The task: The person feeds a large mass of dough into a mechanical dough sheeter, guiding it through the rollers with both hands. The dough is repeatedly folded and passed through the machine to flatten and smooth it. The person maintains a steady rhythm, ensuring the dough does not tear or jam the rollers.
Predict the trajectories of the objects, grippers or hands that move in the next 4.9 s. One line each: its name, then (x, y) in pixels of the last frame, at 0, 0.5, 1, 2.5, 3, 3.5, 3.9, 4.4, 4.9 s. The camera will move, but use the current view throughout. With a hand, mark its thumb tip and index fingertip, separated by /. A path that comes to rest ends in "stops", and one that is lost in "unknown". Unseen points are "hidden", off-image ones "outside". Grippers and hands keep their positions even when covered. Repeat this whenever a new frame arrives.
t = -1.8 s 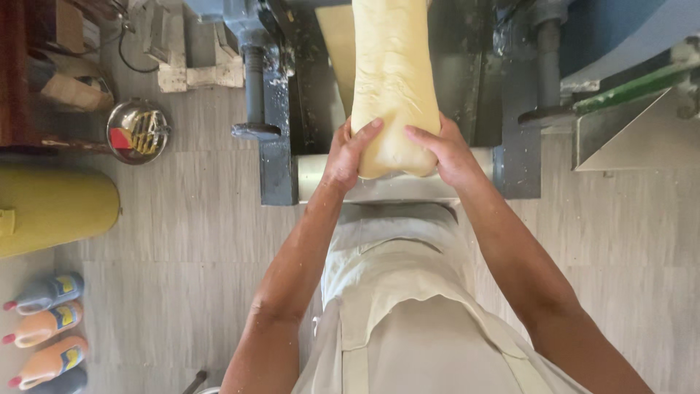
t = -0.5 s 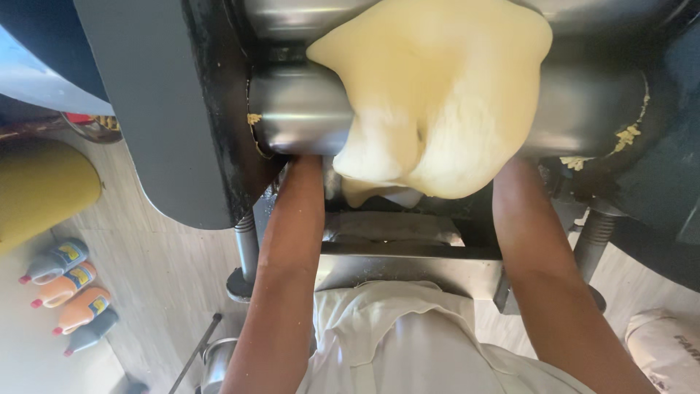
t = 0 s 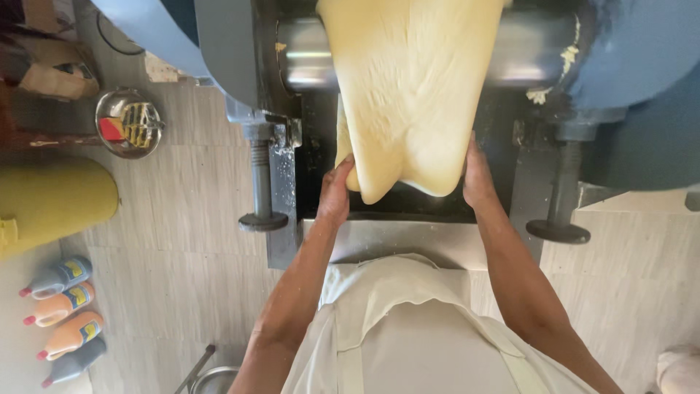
large pale yellow dough: (407, 93) (406, 77) (411, 72) (413, 77) (431, 78) (430, 46) (425, 41) (427, 23) (420, 40)
left hand: (348, 160)/(362, 158) (297, 136)/(314, 122) (336, 88)/(373, 89) (308, 94)/(331, 83) (356, 138)/(371, 139) (341, 130)/(359, 126) (336, 124)/(353, 119) (325, 101)/(345, 89) (340, 149)/(341, 148)
right hand: (469, 138)/(445, 136) (499, 104)/(478, 87) (480, 80)/(445, 65) (472, 98)/(461, 81) (483, 122)/(465, 104) (489, 119)/(473, 94) (497, 112)/(471, 100) (523, 103)/(489, 76) (465, 147)/(459, 138)

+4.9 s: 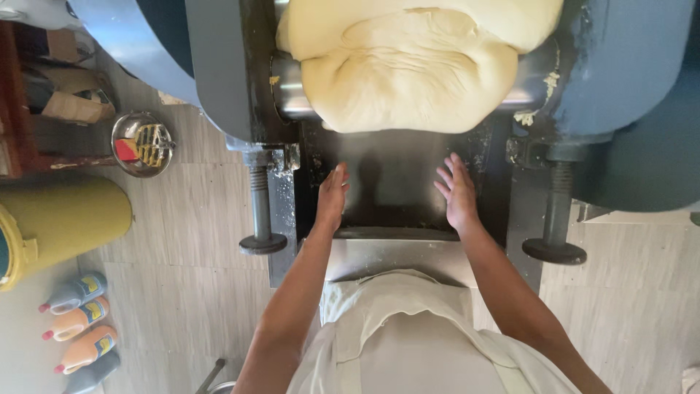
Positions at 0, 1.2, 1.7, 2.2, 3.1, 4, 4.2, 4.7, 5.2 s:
large pale yellow dough: (413, 61) (396, 72) (392, 89) (390, 99) (383, 132) (387, 111) (382, 106) stops
left hand: (339, 167)/(341, 164) (346, 128)/(355, 128) (365, 131)/(372, 127) (334, 146)/(337, 145) (354, 151)/(374, 153) (361, 149)/(363, 150) (357, 136)/(365, 136) (348, 149)/(345, 150) (344, 144)/(337, 134)
right hand: (460, 162)/(456, 153) (424, 124)/(420, 120) (399, 149)/(394, 144) (429, 146)/(428, 142) (420, 152)/(395, 151) (397, 178)/(387, 173) (405, 169)/(385, 159) (414, 147)/(408, 144) (430, 143)/(429, 137)

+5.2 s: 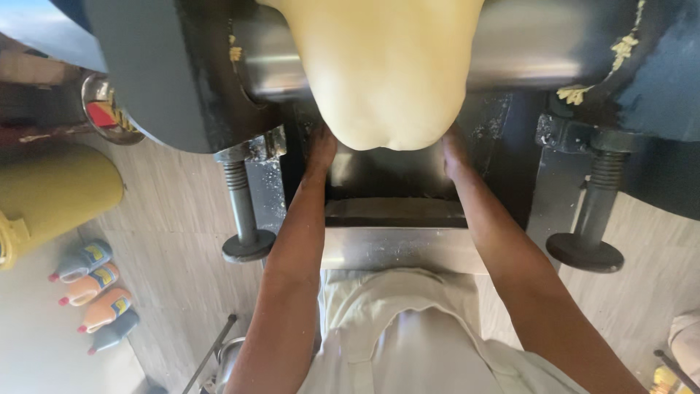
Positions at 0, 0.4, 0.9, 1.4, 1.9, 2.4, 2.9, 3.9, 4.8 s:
large pale yellow dough: (385, 68) (389, 110) (409, 248) (405, 142) (419, 42) (431, 78) (417, 81) (421, 50) (444, 55)
left hand: (340, 116)/(331, 104) (353, 110)/(358, 102) (371, 300)/(391, 259) (362, 195)/(376, 175) (333, 73)/(329, 66) (343, 73)/(346, 72) (336, 129)/(352, 126) (338, 95)/(382, 96) (354, 49)/(367, 47)
right hand: (438, 115)/(437, 105) (421, 114)/(413, 103) (457, 294)/(434, 250) (432, 219)/(426, 177) (473, 72)/(483, 55) (461, 64)/(460, 55) (471, 139)/(465, 123) (504, 88)/(452, 69) (458, 46)/(444, 45)

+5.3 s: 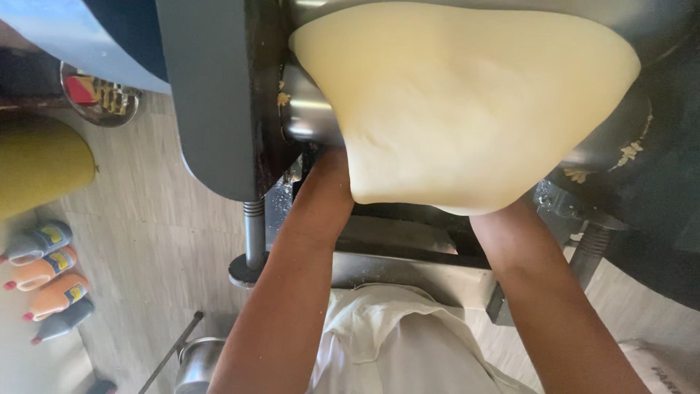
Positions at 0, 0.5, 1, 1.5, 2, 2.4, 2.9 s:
large pale yellow dough: (459, 101) (455, 105) (455, 134) (464, 111) (467, 112) (483, 121) (446, 67)
left hand: (393, 78)/(405, 75) (396, 100)/(415, 96) (369, 167)/(392, 159) (356, 153)/(386, 142) (344, 143)/(377, 129) (365, 181)/(371, 143) (339, 138)/(337, 138)
right hand: (478, 93)/(461, 86) (488, 125)/(460, 111) (505, 180)/(466, 158) (530, 177)/(495, 154) (555, 176)/(524, 146) (588, 193)/(556, 144) (486, 145)/(480, 135)

